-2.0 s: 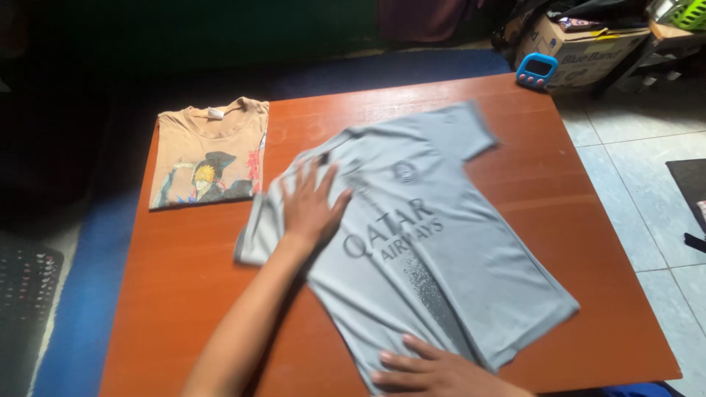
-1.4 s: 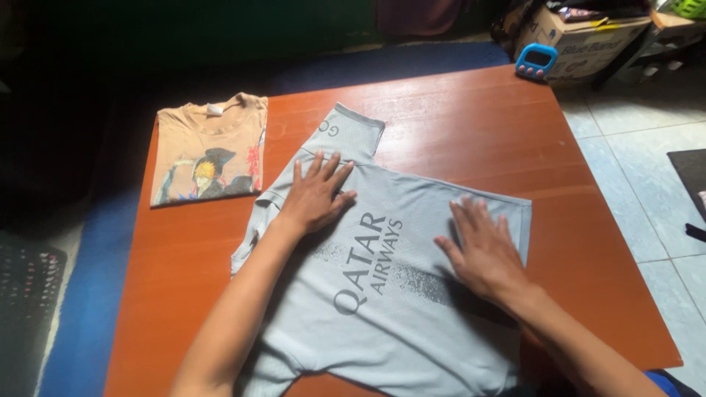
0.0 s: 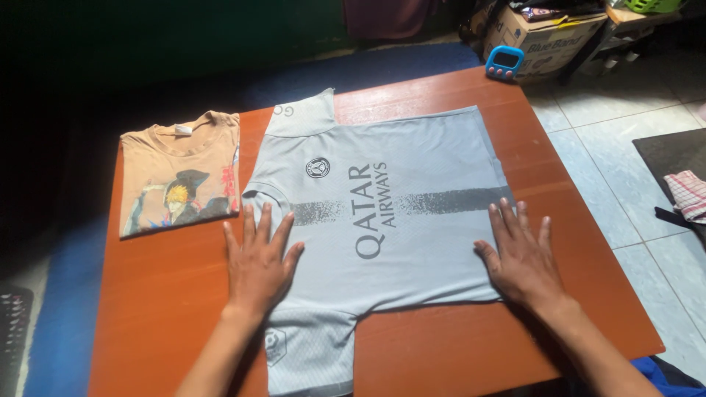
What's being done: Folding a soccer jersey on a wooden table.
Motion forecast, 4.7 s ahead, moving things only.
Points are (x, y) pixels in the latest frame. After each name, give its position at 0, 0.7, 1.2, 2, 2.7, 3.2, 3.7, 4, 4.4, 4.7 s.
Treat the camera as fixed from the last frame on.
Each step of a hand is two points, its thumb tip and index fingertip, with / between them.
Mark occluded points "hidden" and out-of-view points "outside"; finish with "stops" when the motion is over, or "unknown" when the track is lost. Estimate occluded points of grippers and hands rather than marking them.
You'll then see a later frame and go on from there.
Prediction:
light gray soccer jersey: (381, 215) (379, 216) (379, 216) (379, 216) (379, 236) (392, 274) (414, 335) (443, 328) (444, 331) (408, 273)
left hand: (303, 247)/(291, 213) (336, 324)/(327, 272) (275, 339)/(261, 297) (340, 359)/(319, 313) outside/(302, 382) outside (371, 379)/(383, 358) (280, 379)/(298, 346) (190, 344)/(210, 335) (209, 197)/(215, 213)
right hand: (474, 244)/(496, 205) (470, 305)/(478, 249) (499, 307)/(508, 262) (345, 374)/(342, 318) (504, 338)/(509, 299) outside/(373, 349) outside/(433, 381) unknown

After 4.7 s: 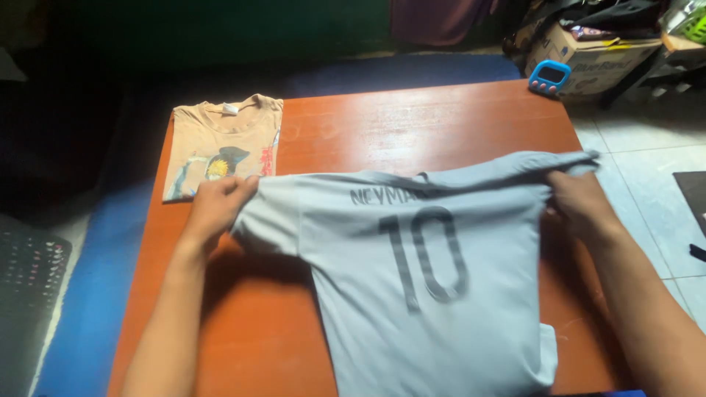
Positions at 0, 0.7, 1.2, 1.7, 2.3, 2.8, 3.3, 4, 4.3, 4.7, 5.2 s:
light gray soccer jersey: (428, 281) (403, 202) (412, 234) (422, 209) stops
left hand: (252, 182)/(254, 198) (371, 267)/(365, 226) (368, 336)/(363, 284) (383, 169)/(377, 145) (386, 143)/(378, 118) (379, 142)/(368, 118) (357, 164)/(338, 138) (383, 238)/(365, 201) (381, 210)/(364, 179) (372, 200)/(360, 169) (376, 187)/(361, 156)
right hand: (541, 174)/(534, 172) (466, 256)/(463, 223) (507, 338)/(505, 313) (408, 180)/(405, 152) (395, 138)/(399, 113) (425, 129)/(436, 103) (443, 177)/(455, 147) (453, 221)/(469, 184) (482, 154)/(478, 144) (508, 137)/(528, 116) (495, 144)/(512, 117)

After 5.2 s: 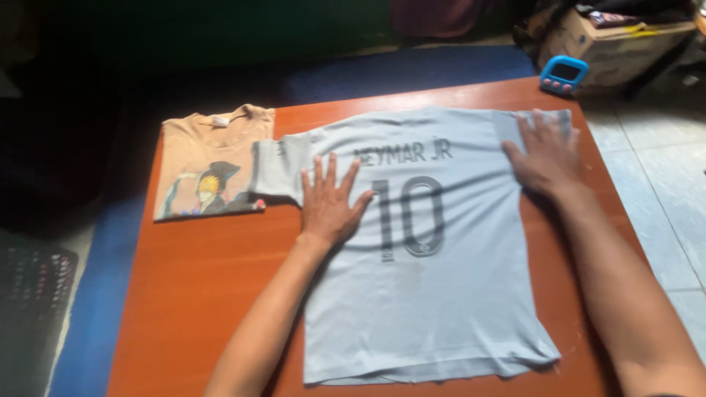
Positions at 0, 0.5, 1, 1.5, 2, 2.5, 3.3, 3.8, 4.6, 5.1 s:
light gray soccer jersey: (414, 236) (414, 236) (414, 236) (414, 236) (414, 236) (414, 236) (427, 259) (428, 254) (429, 248) (431, 245)
left hand: (372, 193)/(357, 160) (318, 162)/(298, 138) (394, 176)/(375, 145) (390, 185)/(369, 154) (373, 269)/(355, 223) (399, 376)/(397, 320) (374, 360)/(384, 347) (361, 380)/(376, 366) (354, 373)/(365, 359) (337, 384)/(352, 366)
right hand: (502, 142)/(521, 112) (520, 143)/(538, 115) (408, 189)/(426, 151) (478, 207)/(498, 174) (457, 282)/(474, 235) (436, 341)/(433, 295) (474, 351)/(463, 333) (559, 354)/(549, 332) (584, 362)/(576, 346) (591, 368)/(585, 350)

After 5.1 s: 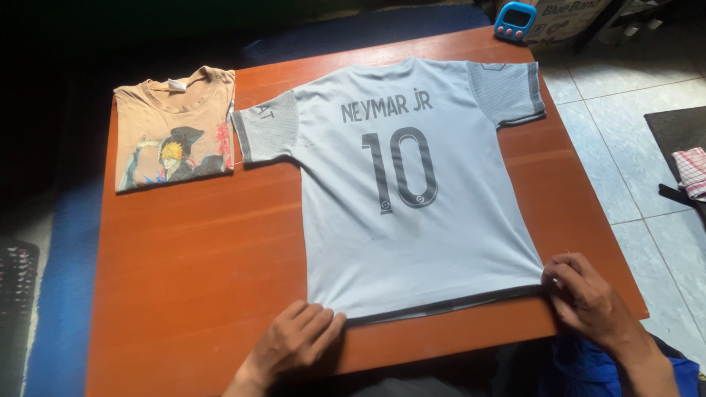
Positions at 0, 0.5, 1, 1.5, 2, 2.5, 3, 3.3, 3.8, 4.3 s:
left hand: (325, 324)/(338, 307) (335, 331)/(329, 322) (415, 307)/(391, 248) (393, 325)/(361, 260) (376, 219)/(358, 173) (372, 191)/(360, 156) (366, 154)/(342, 117) (375, 140)/(356, 107) (359, 119)/(339, 90) (364, 112)/(342, 78)
right hand: (553, 290)/(548, 273) (541, 273)/(544, 267) (450, 281)/(475, 230) (486, 305)/(507, 236) (429, 247)/(449, 196) (472, 218)/(479, 184) (446, 164)/(469, 127) (437, 132)/(454, 101) (450, 105)/(468, 77) (413, 87)/(431, 54)

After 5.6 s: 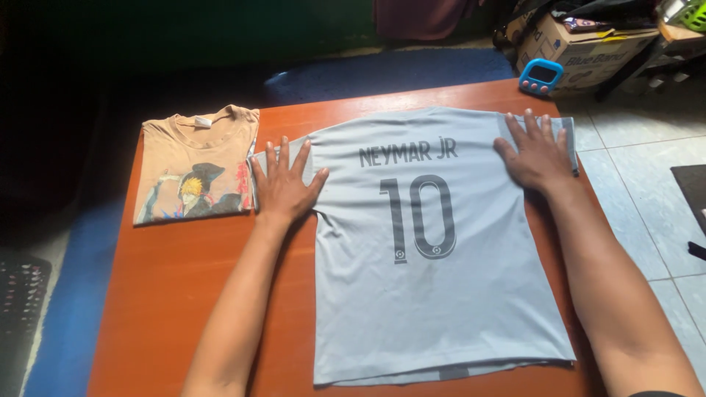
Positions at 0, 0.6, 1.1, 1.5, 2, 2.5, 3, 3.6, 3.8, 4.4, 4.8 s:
left hand: (325, 172)/(304, 140) (388, 216)/(373, 178) (389, 226)/(370, 187) (381, 268)/(364, 224) (405, 326)/(398, 273) (353, 258)/(356, 230) (339, 209)/(342, 182) (380, 254)/(378, 215) (363, 234)/(355, 195) (406, 291)/(403, 238) (402, 264)/(394, 221)
right hand: (496, 140)/(509, 111) (423, 218)/(445, 176) (452, 234)/(470, 191) (465, 264)/(484, 218) (435, 295)/(458, 247) (402, 339)/(407, 295) outside/(322, 386) outside/(337, 352) outside/(332, 388) (461, 315)/(478, 268) (532, 327)/(549, 299)

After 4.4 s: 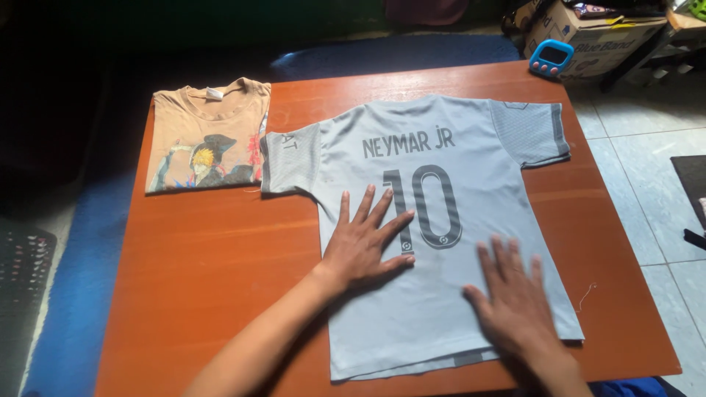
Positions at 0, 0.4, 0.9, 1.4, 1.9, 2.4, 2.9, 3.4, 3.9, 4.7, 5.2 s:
left hand: (413, 260)/(411, 209) (410, 235)/(404, 194) (352, 152)/(329, 124) (392, 138)/(374, 108) (396, 142)/(378, 110) (462, 215)/(454, 167) (394, 158)/(378, 125) (420, 217)/(412, 178) (415, 280)/(415, 232) (403, 138)/(379, 108) (393, 126)/(383, 101)
right hand: (465, 287)/(484, 242) (535, 301)/(552, 275) (459, 164)/(474, 128) (424, 136)/(438, 107) (459, 120)/(471, 91) (496, 113)/(514, 86) (453, 183)/(473, 145) (456, 220)/(466, 180) (463, 277)/(469, 229) (430, 131)/(448, 101) (446, 119)/(456, 92)

